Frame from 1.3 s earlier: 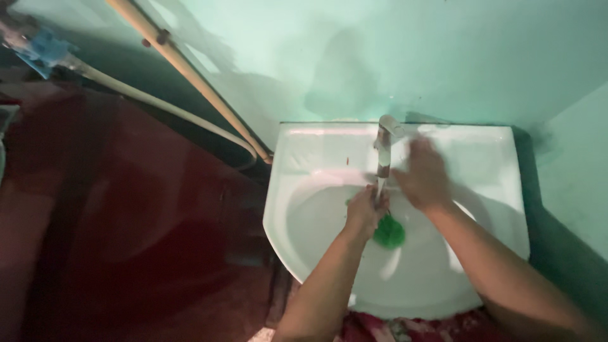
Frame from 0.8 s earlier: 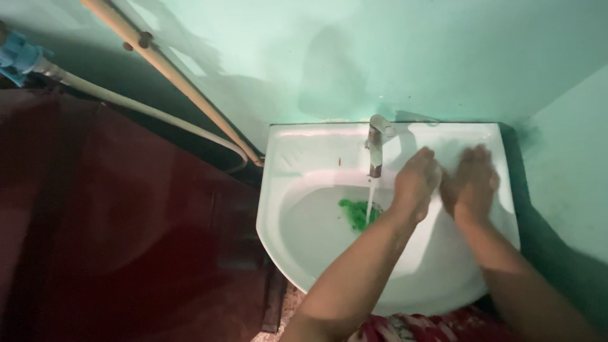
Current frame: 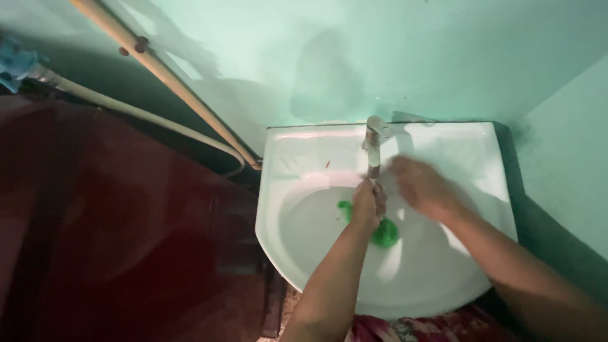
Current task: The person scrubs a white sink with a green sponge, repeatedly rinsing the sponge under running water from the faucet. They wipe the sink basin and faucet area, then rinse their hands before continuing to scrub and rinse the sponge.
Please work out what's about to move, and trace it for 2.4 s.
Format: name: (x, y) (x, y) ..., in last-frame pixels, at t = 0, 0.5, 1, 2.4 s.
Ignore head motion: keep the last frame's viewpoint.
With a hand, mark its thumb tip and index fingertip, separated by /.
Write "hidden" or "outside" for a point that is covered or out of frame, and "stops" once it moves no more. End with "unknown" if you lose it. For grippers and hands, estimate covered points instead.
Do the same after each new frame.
left hand: (368, 178)/(375, 185) (368, 182)/(375, 181) (395, 176)/(403, 174) (278, 215)/(259, 185)
right hand: (404, 182)/(393, 165) (410, 180)/(401, 166) (404, 169)/(412, 145) (272, 182)/(268, 171)

